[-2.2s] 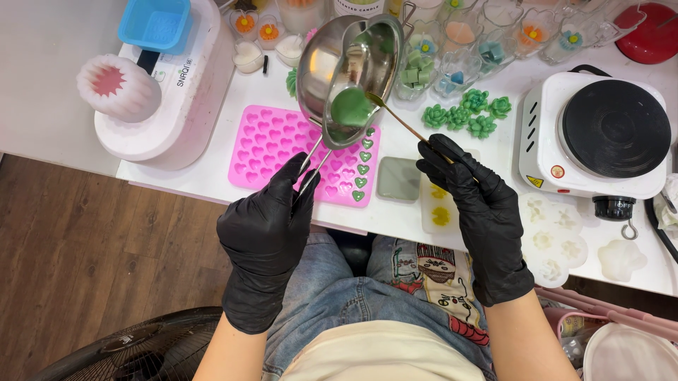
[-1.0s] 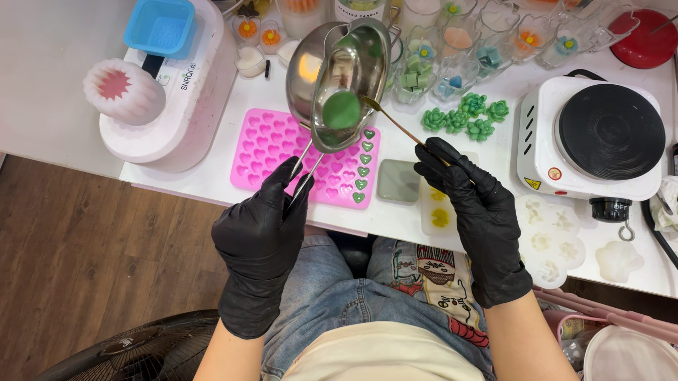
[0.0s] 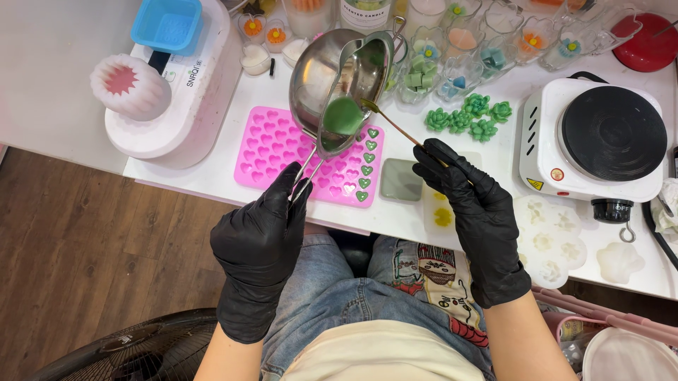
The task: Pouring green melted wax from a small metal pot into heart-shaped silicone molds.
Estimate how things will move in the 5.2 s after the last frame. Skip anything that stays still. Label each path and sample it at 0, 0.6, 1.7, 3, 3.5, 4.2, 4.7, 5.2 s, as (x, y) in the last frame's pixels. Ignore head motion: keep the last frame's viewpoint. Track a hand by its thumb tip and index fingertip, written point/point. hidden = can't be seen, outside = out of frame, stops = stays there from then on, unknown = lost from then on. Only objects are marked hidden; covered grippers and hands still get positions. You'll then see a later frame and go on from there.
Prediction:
small steel melting pot: (340, 91) (340, 90) (340, 89) (334, 88) (336, 101) (340, 105) stops
left hand: (305, 186)/(292, 162) (304, 187)/(291, 162) (307, 185)/(292, 161) (303, 185)/(290, 161) (303, 195)/(290, 170) stops

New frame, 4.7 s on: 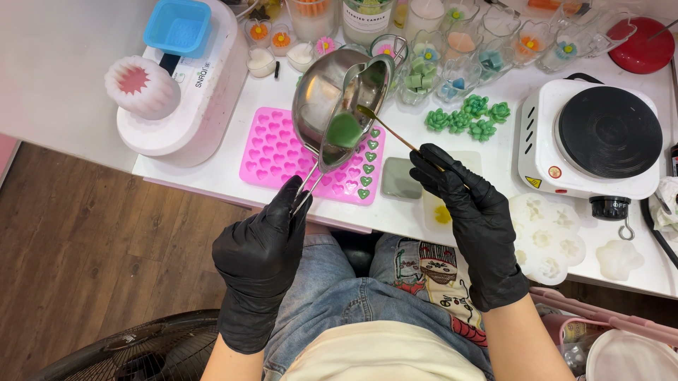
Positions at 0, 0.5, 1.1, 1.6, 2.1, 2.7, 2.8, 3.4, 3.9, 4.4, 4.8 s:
small steel melting pot: (341, 108) (344, 105) (345, 106) (342, 107) (341, 106) (328, 103) (329, 103) (352, 101) (358, 104) stops
left hand: (304, 199)/(291, 176) (304, 198)/(293, 174) (305, 197)/(293, 173) (303, 198)/(292, 174) (304, 199)/(292, 174) (300, 198)/(286, 175) (301, 197)/(286, 174) (317, 191)/(305, 168) stops

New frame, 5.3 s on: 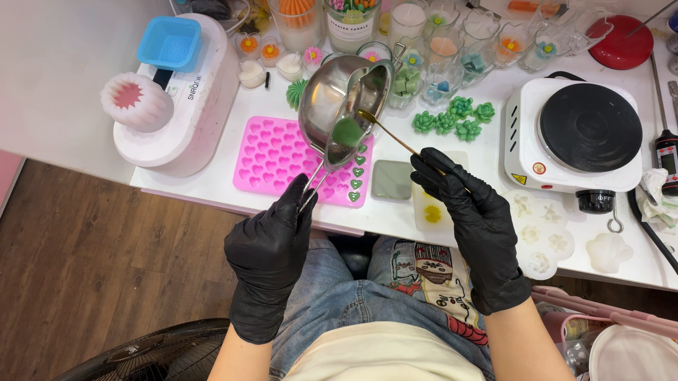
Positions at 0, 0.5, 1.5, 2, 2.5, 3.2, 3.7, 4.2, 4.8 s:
small steel melting pot: (344, 109) (336, 107) (350, 93) (353, 94) (352, 95) (344, 94) (337, 91) (324, 94) (329, 102)
left hand: (311, 199)/(299, 175) (308, 199)/(296, 173) (316, 182)/(305, 157) (317, 184)/(307, 158) (315, 183)/(307, 159) (314, 184)/(301, 159) (312, 184)/(297, 158) (302, 186)/(286, 162) (303, 194)/(289, 169)

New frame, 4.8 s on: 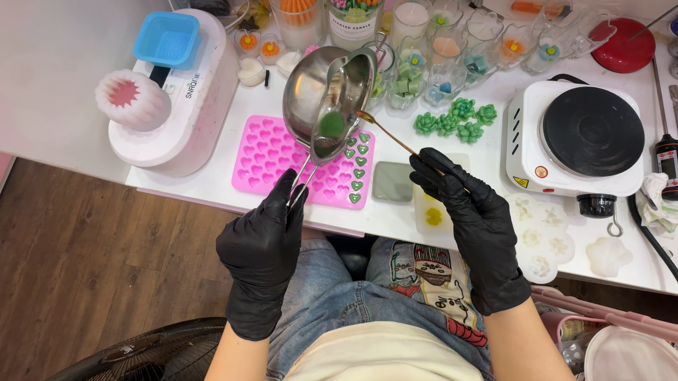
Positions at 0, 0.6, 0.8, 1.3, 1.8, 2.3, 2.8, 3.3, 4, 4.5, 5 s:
small steel melting pot: (329, 103) (336, 102) (337, 101) (334, 102) (315, 98) (317, 105) (336, 124) (348, 126) (347, 123) (336, 123) (323, 119)
left hand: (302, 195)/(288, 170) (302, 193)/(292, 167) (303, 193)/(292, 167) (305, 192)/(292, 168) (295, 193)/(280, 167) (297, 200)/(280, 175) (304, 212)/(292, 189) (305, 213)/(299, 190) (304, 213)/(297, 189) (307, 212)/(292, 187) (300, 210)/(285, 187)

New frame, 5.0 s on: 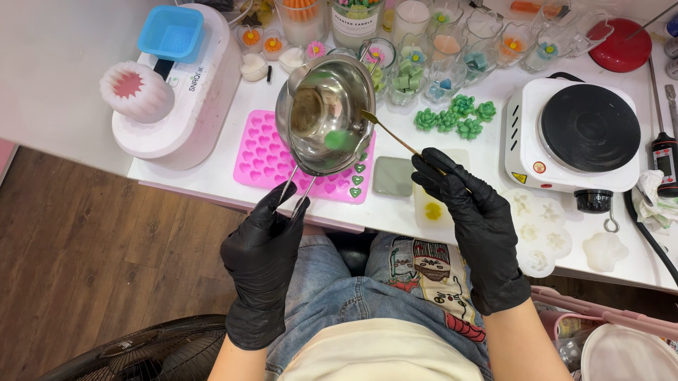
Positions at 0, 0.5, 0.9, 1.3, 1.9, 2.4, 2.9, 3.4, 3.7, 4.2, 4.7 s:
small steel melting pot: (326, 114) (337, 128) (347, 131) (351, 131) (353, 130) (348, 127) (327, 126) (319, 116) (318, 107) (340, 113) (350, 115)
left hand: (301, 205)/(287, 182) (303, 216)/(289, 193) (300, 218)/(293, 195) (298, 219)/(294, 195) (297, 219)/(295, 196) (299, 216)/(292, 193) (300, 215)/(285, 193) (297, 209)/(280, 186) (297, 197)/(282, 175) (298, 200)/(294, 176) (291, 198)/(296, 173)

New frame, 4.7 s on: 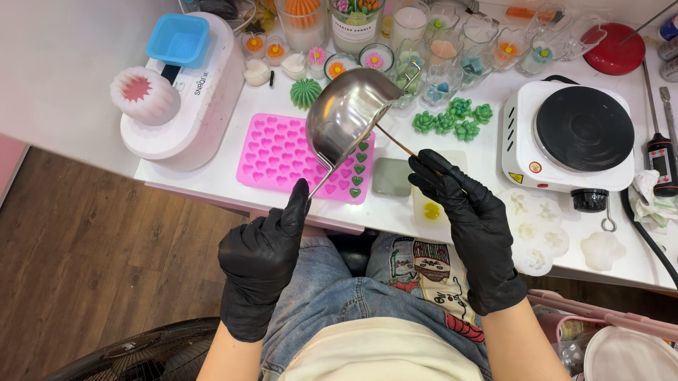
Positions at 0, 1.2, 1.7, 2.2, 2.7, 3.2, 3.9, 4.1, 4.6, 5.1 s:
small steel melting pot: (349, 116) (315, 107) (319, 125) (345, 140) (354, 144) (353, 146) (356, 147) (357, 146) (348, 142) (356, 132)
thin gold stirring spoon: (410, 153) (409, 150) (408, 156) (410, 166) (415, 169) stops
left hand: (290, 199)/(296, 174) (297, 198)/(281, 172) (294, 217)/(277, 192) (290, 226)/(288, 205) (273, 229)/(294, 206) (272, 230)/(292, 207) (272, 230)/(291, 208) (278, 228)/(290, 209) (292, 223)/(288, 202) (300, 213)/(300, 191)
right hand: (448, 183)/(432, 158) (446, 183)/(431, 156) (447, 190)/(433, 161) (447, 197)/(432, 167) (448, 197)/(432, 168) (448, 198)/(433, 170) (447, 197)/(433, 169) (448, 197)/(433, 169) (449, 199)/(435, 170) (454, 199)/(440, 170)

